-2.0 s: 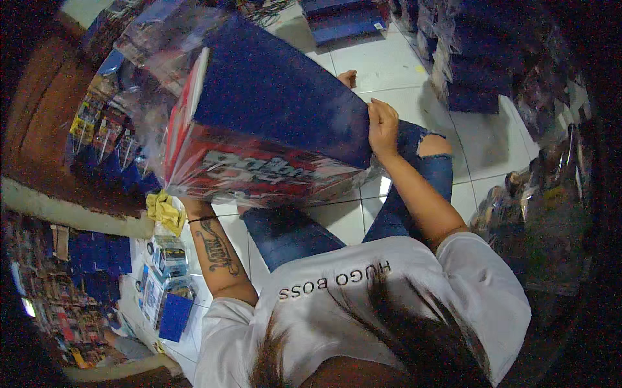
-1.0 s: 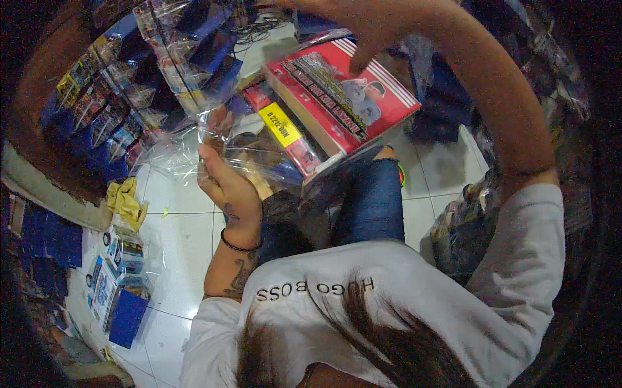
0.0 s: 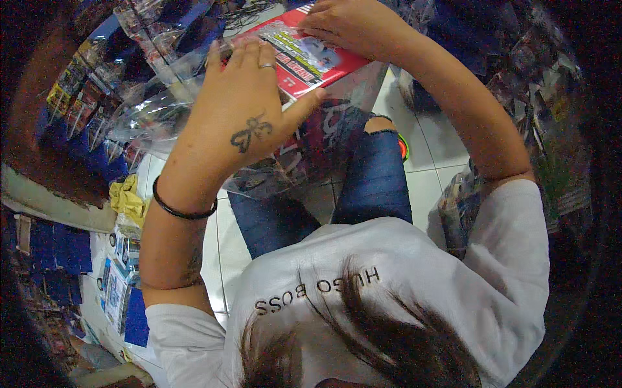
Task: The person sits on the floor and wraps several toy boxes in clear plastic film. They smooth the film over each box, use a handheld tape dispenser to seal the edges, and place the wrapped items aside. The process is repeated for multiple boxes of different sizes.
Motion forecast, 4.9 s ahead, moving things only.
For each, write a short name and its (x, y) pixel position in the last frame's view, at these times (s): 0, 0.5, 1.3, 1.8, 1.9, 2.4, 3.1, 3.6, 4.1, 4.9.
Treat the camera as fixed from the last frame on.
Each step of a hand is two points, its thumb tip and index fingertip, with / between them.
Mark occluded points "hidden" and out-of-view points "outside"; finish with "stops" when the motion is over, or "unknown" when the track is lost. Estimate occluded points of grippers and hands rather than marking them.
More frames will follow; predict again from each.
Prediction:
red and blue wooden toy truck in clear plastic: (301, 102) (312, 91) (299, 67) (294, 83) (294, 89) (313, 126) (324, 67) (285, 80) (273, 91) (276, 84)
green and orange tape dispenser: (402, 146) (402, 146) (402, 146) (402, 146) (402, 146) (402, 146) (396, 148) outside (230, 7) (382, 188)
left hand: (309, 97)/(260, 43) (336, 94)/(294, 52) (299, 80)/(274, 46) (353, 85)/(310, 45) (347, 77)/(294, 48) (331, 41)/(283, 22) (296, 75)/(284, 38) (343, 93)/(312, 74) (343, 89)/(306, 62) (306, 89)/(342, 50)
right hand: (322, 44)/(315, 37) (337, 67)/(324, 46) (403, 33)/(423, 10) (307, 13)/(310, 10) (309, 19)/(311, 14) (335, 53)/(334, 35) (393, 153)/(407, 142) outside outside (393, 175)/(385, 147)

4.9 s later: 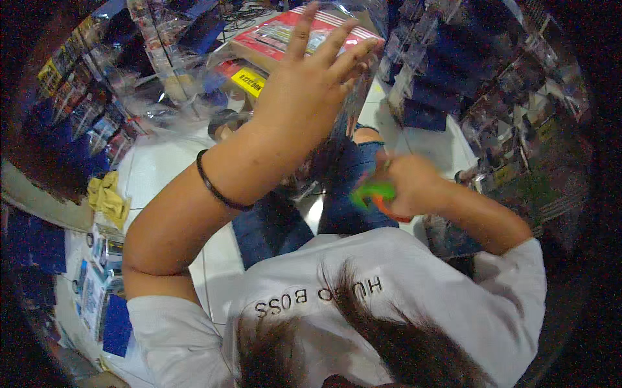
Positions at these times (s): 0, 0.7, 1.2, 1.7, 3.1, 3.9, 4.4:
red and blue wooden toy truck in clear plastic: (296, 87) (301, 100) (256, 115) (306, 129) (300, 149) (285, 148) (285, 152)
green and orange tape dispenser: (381, 199) (406, 168) hidden hidden hidden (292, 82) (313, 96)
left hand: (327, 96)/(366, 64) (167, 109)/(169, 93) outside (143, 133)/(134, 158) (297, 126)/(284, 130) (301, 128)/(296, 130) (303, 126)/(301, 127)
right hand: (394, 187)/(385, 160) (306, 199)/(330, 143) (310, 215)/(308, 213) (395, 71)/(393, 64) (401, 138)/(422, 137) (303, 74)/(303, 68) (325, 89)/(318, 72)

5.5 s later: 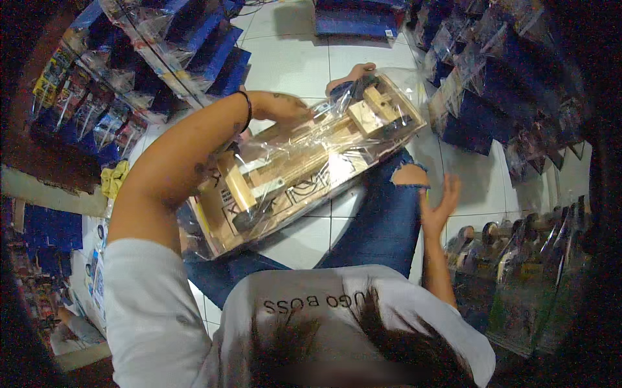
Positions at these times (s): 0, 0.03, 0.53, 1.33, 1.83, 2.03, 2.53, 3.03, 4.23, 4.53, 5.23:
red and blue wooden toy truck in clear plastic: (306, 163) (306, 161) (327, 143) (313, 202) (302, 242) (297, 239) (305, 239) (308, 264) (294, 258) (320, 118) (291, 179)
green and orange tape dispenser: hidden hidden hidden (407, 225) (407, 225) (412, 201) (415, 176) (190, 286) (398, 188) (415, 211) hidden
left hand: (319, 116)/(309, 119) (319, 118)/(308, 123) (193, 101)/(263, 89) (199, 154)/(173, 90) (245, 155)/(262, 127) (292, 281)/(295, 226) (320, 292)/(307, 243) (318, 275)/(309, 236) (341, 250)/(362, 222) (359, 68)/(310, 39) (162, 219)/(185, 97)
right hand: (409, 196)/(432, 180) (397, 199)/(428, 178) (357, 70)/(385, 57) outside (321, 159)/(310, 135) (331, 248)/(310, 229) (408, 186)/(421, 165) (251, 282)/(182, 250) (390, 195)/(389, 178) (433, 186)/(441, 171) (427, 22)/(336, 14)

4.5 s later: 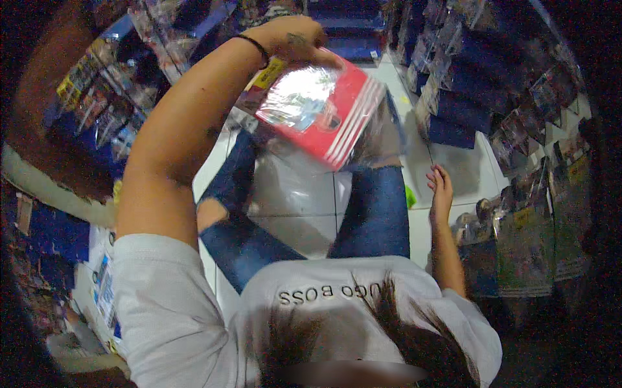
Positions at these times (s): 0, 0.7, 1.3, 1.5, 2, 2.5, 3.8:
red and blue wooden toy truck in clear plastic: (321, 112) (306, 134) (301, 215) (313, 208) (313, 242) (326, 223) (319, 195)
left hand: (345, 71)/(310, 57) (224, 142)/(230, 87) (260, 200)/(186, 95) (263, 215)/(243, 114) (327, 326)/(331, 216) (358, 310)/(351, 211) (354, 280)/(348, 185)
right hand: (422, 172)/(429, 160) (380, 32)/(327, 36) outside (331, 189)/(311, 89) (340, 275)/(318, 169) (406, 173)/(420, 151) (413, 178)/(419, 169)

